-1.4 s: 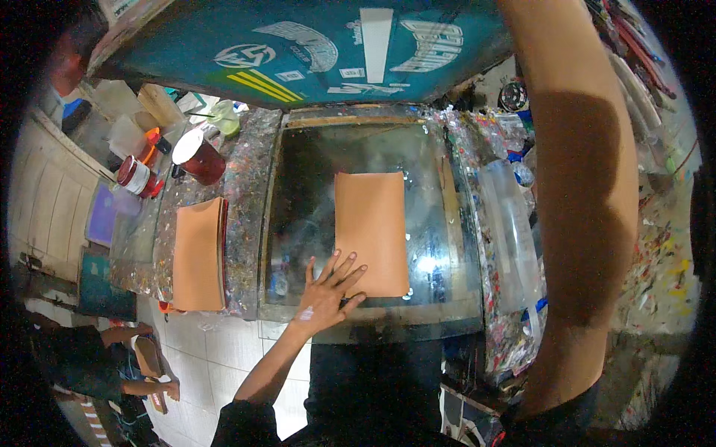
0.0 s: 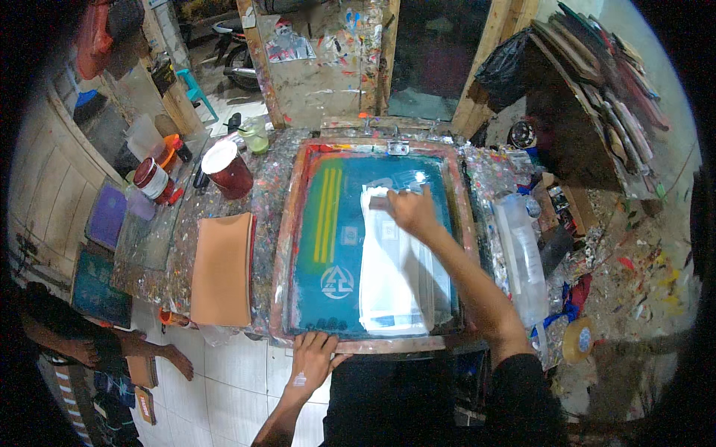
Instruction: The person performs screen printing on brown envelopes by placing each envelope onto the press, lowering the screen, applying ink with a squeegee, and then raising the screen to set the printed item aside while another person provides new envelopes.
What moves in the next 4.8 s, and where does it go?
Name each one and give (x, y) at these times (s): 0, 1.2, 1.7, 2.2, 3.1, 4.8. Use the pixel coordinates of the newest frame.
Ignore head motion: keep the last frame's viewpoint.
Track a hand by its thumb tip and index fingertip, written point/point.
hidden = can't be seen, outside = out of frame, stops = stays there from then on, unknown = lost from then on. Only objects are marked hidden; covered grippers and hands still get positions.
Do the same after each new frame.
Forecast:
wooden screen printing frame with teal mesh: (371, 246) (385, 245) (341, 228) (373, 117) (375, 97) hidden
small squeegee: (389, 202) (399, 321) (427, 207) (424, 57) hidden hidden
brown envelope: hidden hidden hidden (409, 233) (409, 233) (425, 245)
left hand: (348, 355)/(335, 340) (345, 350)/(334, 334) (332, 264)/(308, 264) (358, 150)/(384, 151) (342, 251)/(344, 250) (387, 300)/(387, 270)
right hand: (393, 205)/(392, 198) (400, 335)/(402, 313) (399, 228)/(463, 204) (452, 84)/(410, 60) outside/(429, 9) unknown

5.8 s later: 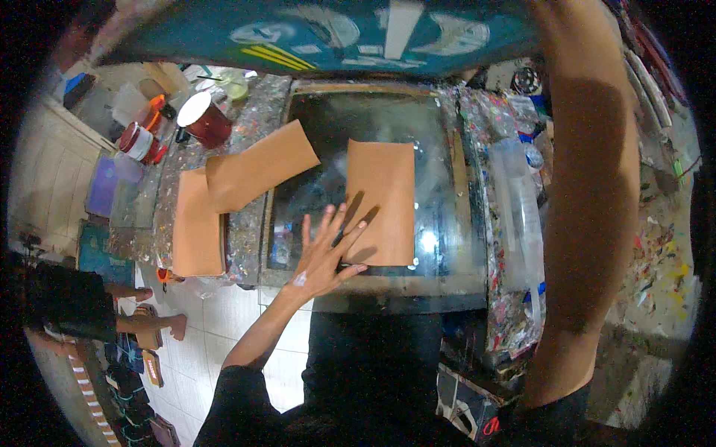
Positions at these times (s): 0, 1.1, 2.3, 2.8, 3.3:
wooden screen printing frame with teal mesh: hidden (345, 189) (349, 196) (341, 187) (283, 82)
small squeegee: hidden (367, 162) (368, 234) (374, 260) (356, 5)
left hand: (360, 262)/(358, 224) (324, 313)/(316, 297) (321, 322)/(313, 302) (313, 303)/(297, 285) (313, 122)/(335, 122)

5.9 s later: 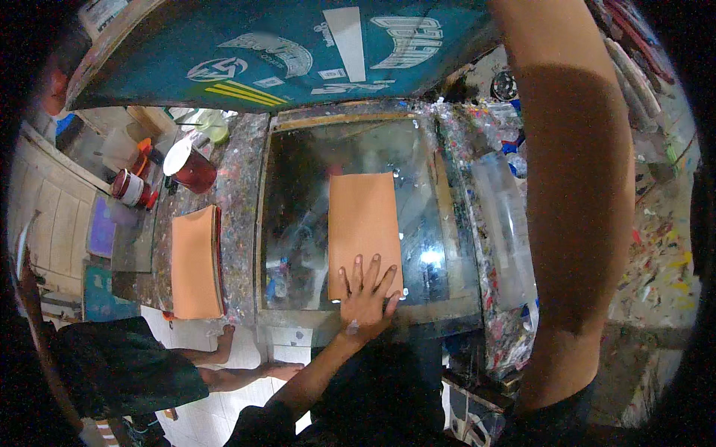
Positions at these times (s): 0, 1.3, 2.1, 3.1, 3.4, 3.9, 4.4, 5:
wooden screen printing frame with teal mesh: (302, 54) (336, 221) (335, 230) (343, 227) (341, 227) (339, 219) (341, 223) (302, 224)
small squeegee: hidden (360, 191) (363, 290) (355, 287) (359, 307) (354, 164) (357, 287) (335, 272)
left hand: (397, 293)/(392, 267) (343, 342)/(334, 326) (337, 338)/(328, 324) (341, 346)/(344, 342) (338, 332)/(351, 334) (343, 338)/(342, 329) (340, 339)/(347, 334) (317, 331)/(315, 320)
right hand: outside (354, 190)/(356, 175) (370, 302)/(368, 278) (366, 288)/(362, 277) (362, 311)/(365, 295) (351, 172)/(354, 154) (357, 291)/(360, 276) (312, 285)/(355, 258)

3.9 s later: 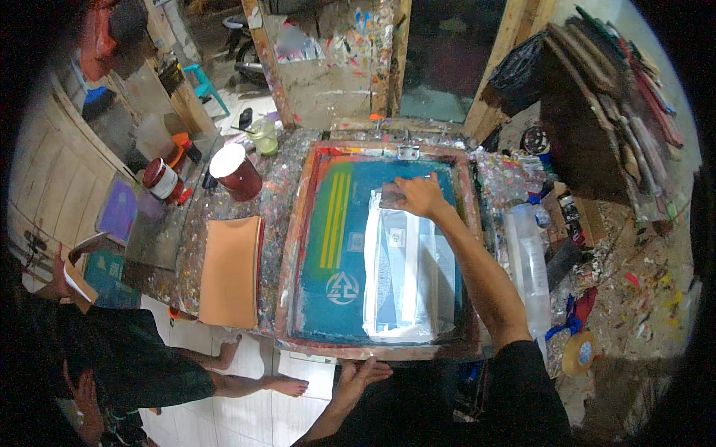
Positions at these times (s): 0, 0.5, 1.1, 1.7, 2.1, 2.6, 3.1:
wooden screen printing frame with teal mesh: (380, 248) (383, 252) (393, 250) (394, 108) (384, 78) (393, 65) (396, 81)
small squeegee: (398, 199) (394, 311) (413, 293) (424, 33) (412, 2) hidden hidden
brown envelope: hidden hidden hidden (420, 145) (435, 140) (420, 164) (361, 226)
left hand: (373, 357)/(369, 350) (371, 358)/(375, 354) (374, 346)/(370, 336) (411, 178)/(420, 154) (414, 182)/(425, 168) (407, 220)/(414, 207) (318, 228)/(303, 206)
right hand: (395, 206)/(399, 189) (394, 315)/(398, 301) (390, 303)/(431, 283) (399, 32)/(461, 53) outside/(450, 24) outside/(440, 4) outside

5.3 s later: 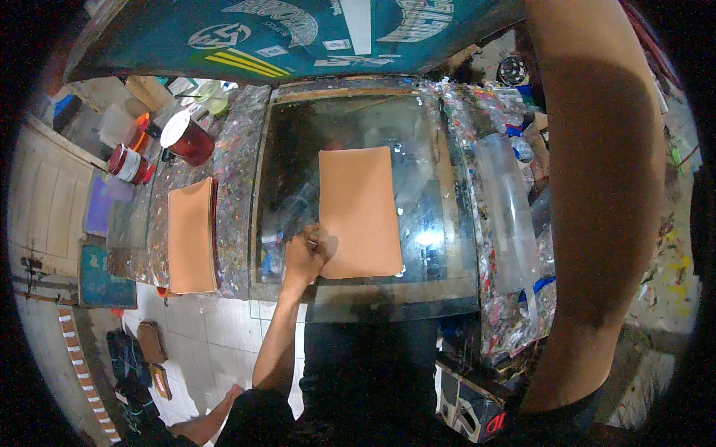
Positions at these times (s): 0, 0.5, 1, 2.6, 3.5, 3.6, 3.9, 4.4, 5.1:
wooden screen printing frame with teal mesh: hidden (300, 20) (344, 61) (340, 199) (340, 199) (338, 200) (342, 195) (242, 159) (270, 22)
small squeegee: hidden hidden hidden (359, 158) (353, 256) (354, 267) (355, 291) (304, 96) hidden
brown envelope: (359, 212) (358, 213) (344, 233) hidden hidden hidden hidden hidden (354, 138)
left hand: (330, 245)/(323, 231) (349, 279)/(345, 242) (304, 250)/(278, 209) (326, 320)/(330, 319) (325, 319)/(332, 319) (325, 317)/(332, 319) (319, 311)/(326, 313) (306, 220)/(287, 201) (330, 221)/(327, 205)

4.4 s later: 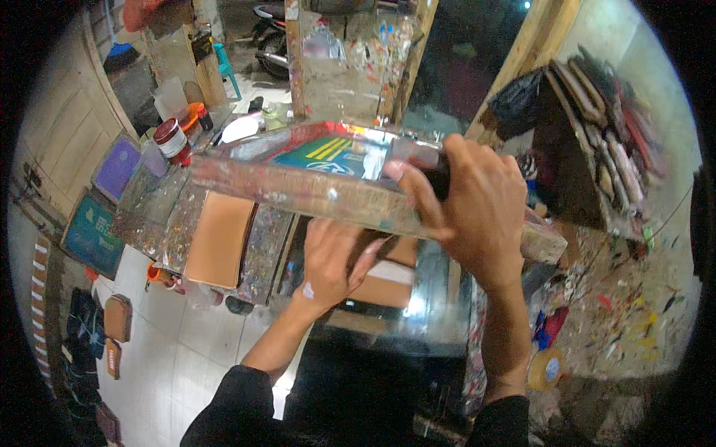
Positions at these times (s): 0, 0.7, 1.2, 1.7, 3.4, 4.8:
wooden screen printing frame with teal mesh: (364, 179) (395, 94) (385, 84) (386, 98) hidden (363, 235)
small squeegee: (420, 156) hidden hidden hidden hidden (383, 207)
brown envelope: hidden (396, 194) (293, 220) (186, 224) (188, 210) (188, 210)
brown envelope: (386, 274) (386, 274) (386, 274) (386, 274) (385, 247) hidden
left hand: (368, 240)/(364, 221) (355, 256)/(357, 242) (229, 235)/(224, 224) (239, 223)/(227, 200) (363, 310)/(372, 287) (329, 335)/(321, 325)
right hand: (394, 175)/(446, 172) (418, 14)/(461, 43) (390, 5)/(428, 14) outside/(436, 10) unknown

